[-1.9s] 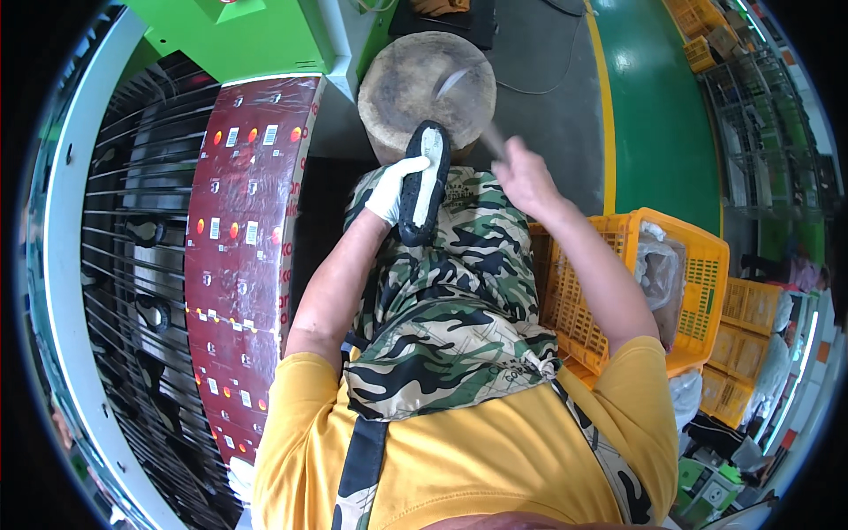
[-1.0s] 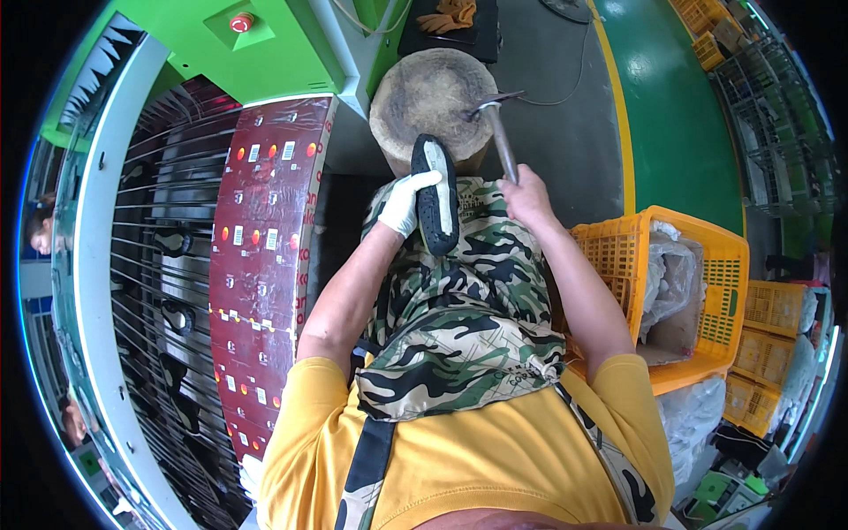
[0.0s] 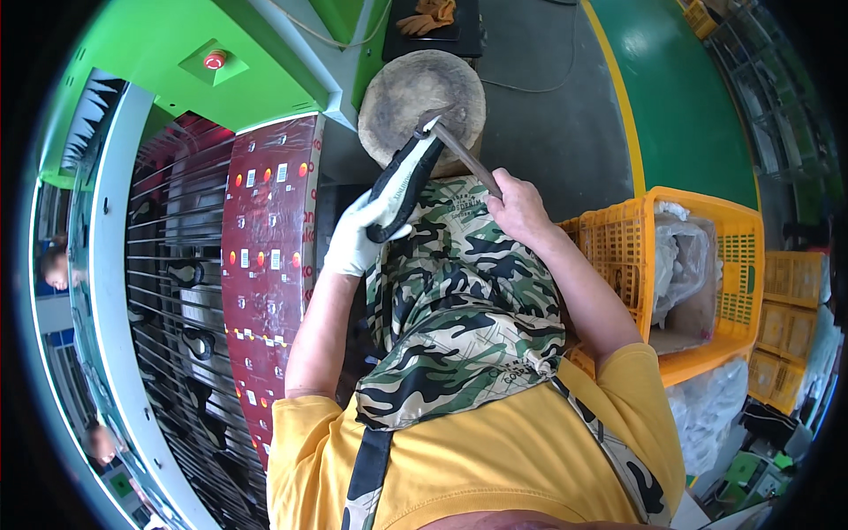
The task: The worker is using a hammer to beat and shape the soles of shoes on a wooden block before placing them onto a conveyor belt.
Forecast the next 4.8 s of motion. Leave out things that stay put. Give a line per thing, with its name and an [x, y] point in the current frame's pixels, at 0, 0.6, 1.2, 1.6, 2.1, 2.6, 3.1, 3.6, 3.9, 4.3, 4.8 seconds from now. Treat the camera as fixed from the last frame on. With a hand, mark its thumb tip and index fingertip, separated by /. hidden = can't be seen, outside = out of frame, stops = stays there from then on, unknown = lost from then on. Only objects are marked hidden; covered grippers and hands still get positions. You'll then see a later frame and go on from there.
hammer with wooden handle: [457, 148] [469, 120] [479, 90] [483, 86] [499, 60] [588, 63] [617, 70] [609, 83] [488, 57] [481, 63] [461, 94]
black shoe with pale insole: [404, 183] [411, 175] [410, 176] [408, 173] [407, 151] [411, 141] [406, 136] [404, 136] [399, 142] [397, 142] [405, 151]
left hand: [384, 197]/[401, 183] [415, 217]/[407, 190] [409, 211]/[406, 190] [407, 207]/[404, 189] [409, 178]/[406, 164] [410, 170]/[410, 158] [400, 166]/[403, 155] [402, 165]/[403, 155] [397, 173]/[403, 159] [396, 173]/[401, 160] [407, 177]/[411, 166]
right hand: [489, 196]/[501, 188] [492, 170]/[510, 166] [495, 156]/[516, 155] [495, 152]/[515, 148] [496, 131]/[515, 125] [515, 127]/[528, 127] [535, 116]/[547, 115] [531, 118]/[541, 118] [496, 133]/[515, 128] [485, 132]/[501, 128] [480, 142]/[491, 133]

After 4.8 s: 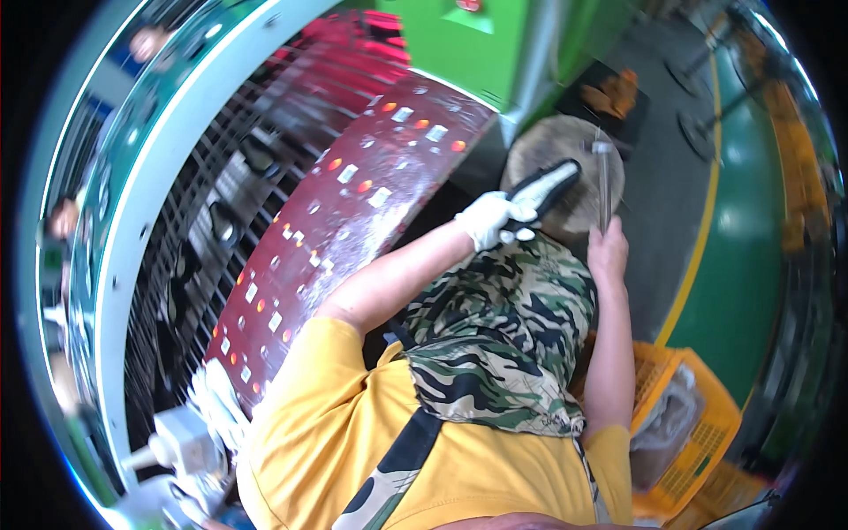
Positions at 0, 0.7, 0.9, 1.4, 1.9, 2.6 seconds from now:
hammer with wooden handle: [606, 182] [590, 192] [580, 183] [588, 189] [590, 199] [590, 199]
black shoe with pale insole: [541, 193] [328, 112] [293, 108] hidden hidden hidden
left hand: [530, 215]/[534, 208] [333, 114]/[341, 111] [308, 96]/[312, 102] [327, 112]/[319, 97] [442, 102]/[440, 84] [463, 105]/[461, 91]
right hand: [593, 226]/[605, 226] [578, 225]/[583, 230] [582, 218]/[591, 217] [582, 223]/[593, 215] [332, 239]/[338, 204] [296, 179]/[301, 160]

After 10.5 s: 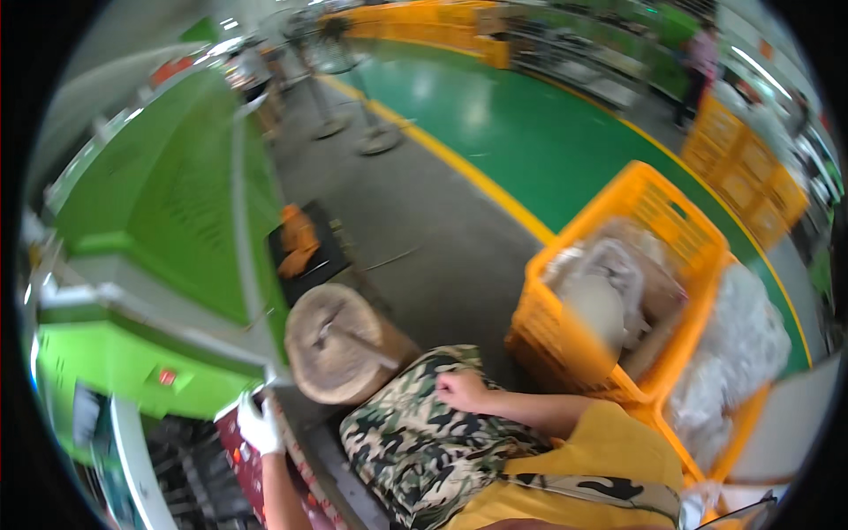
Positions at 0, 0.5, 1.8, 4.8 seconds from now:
left hand: [264, 401]/[246, 392] [281, 380]/[265, 378] [265, 399]/[247, 394] [277, 391]/[253, 386]
right hand: [435, 393]/[442, 389] [463, 382]/[467, 381] [453, 389]/[457, 386] unknown

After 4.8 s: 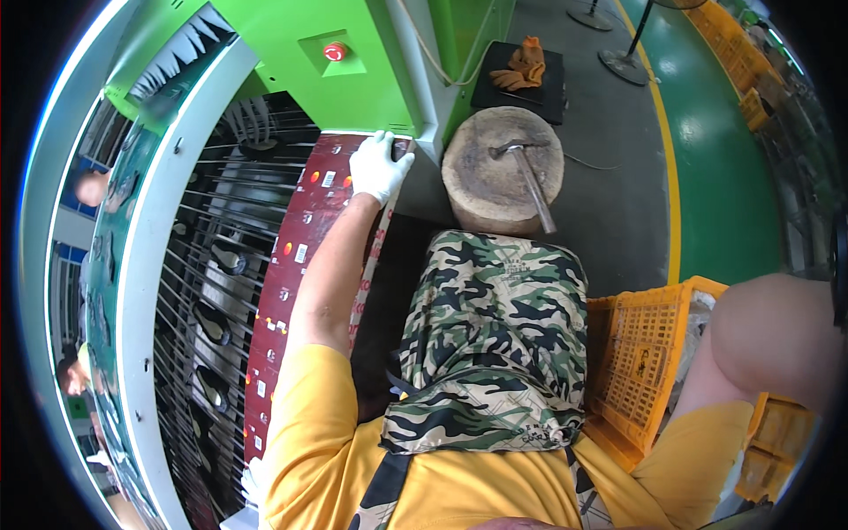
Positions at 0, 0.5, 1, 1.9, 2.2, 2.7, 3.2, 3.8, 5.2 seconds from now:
hammer with wooden handle: [530, 180] [530, 180] [530, 180] [516, 189] [533, 185] [524, 226] [541, 236] [562, 224] [575, 122]
black shoe with pale insole: [258, 146] [258, 146] [258, 146] [217, 186] [284, 181] [450, 191] [506, 147] [506, 141] [532, 151]
left hand: [410, 156]/[389, 134] [417, 154]/[394, 133] [411, 154]/[395, 140] [267, 166]/[267, 166] [289, 214]/[292, 200] [414, 189]/[418, 190] [488, 126]/[480, 110] [517, 137]/[502, 110] [535, 165]/[524, 128]

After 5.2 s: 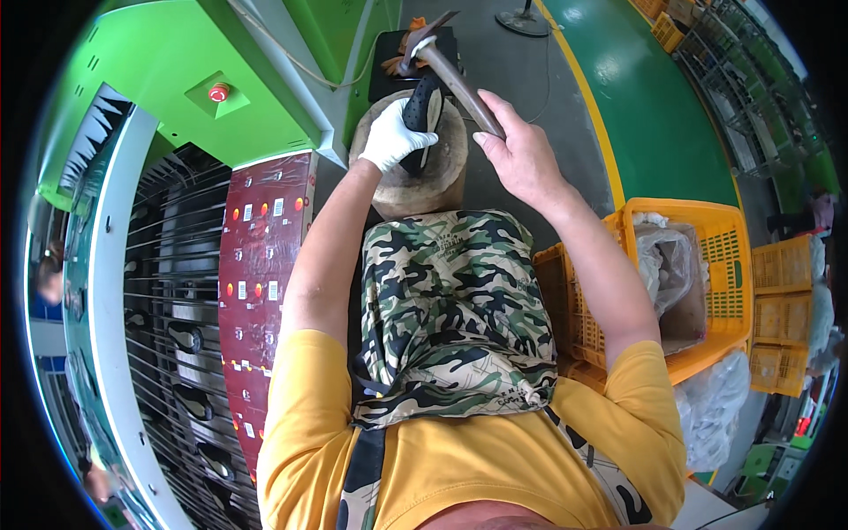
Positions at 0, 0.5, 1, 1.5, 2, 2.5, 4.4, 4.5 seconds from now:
hammer with wooden handle: [453, 81] [467, 173] [432, 172] [444, 156] [430, 144] [451, 140] [567, 80] [537, 95]
black shoe with pale insole: [421, 123] [417, 232] [417, 232] [417, 235] [416, 232] [420, 234] [372, 199] [373, 197]
left hand: [434, 136]/[416, 104] [418, 214]/[422, 210] [415, 213]/[425, 213] [413, 210]/[424, 212] [414, 209]/[426, 208] [416, 211]/[427, 211] [342, 219]/[354, 207] [343, 219]/[355, 207]
right hand: [479, 138]/[482, 95] [483, 208]/[485, 173] [466, 182]/[468, 145] [471, 175]/[478, 164] [463, 184]/[469, 167] [474, 189]/[480, 179] [501, 128]/[523, 100] [494, 142]/[515, 117]

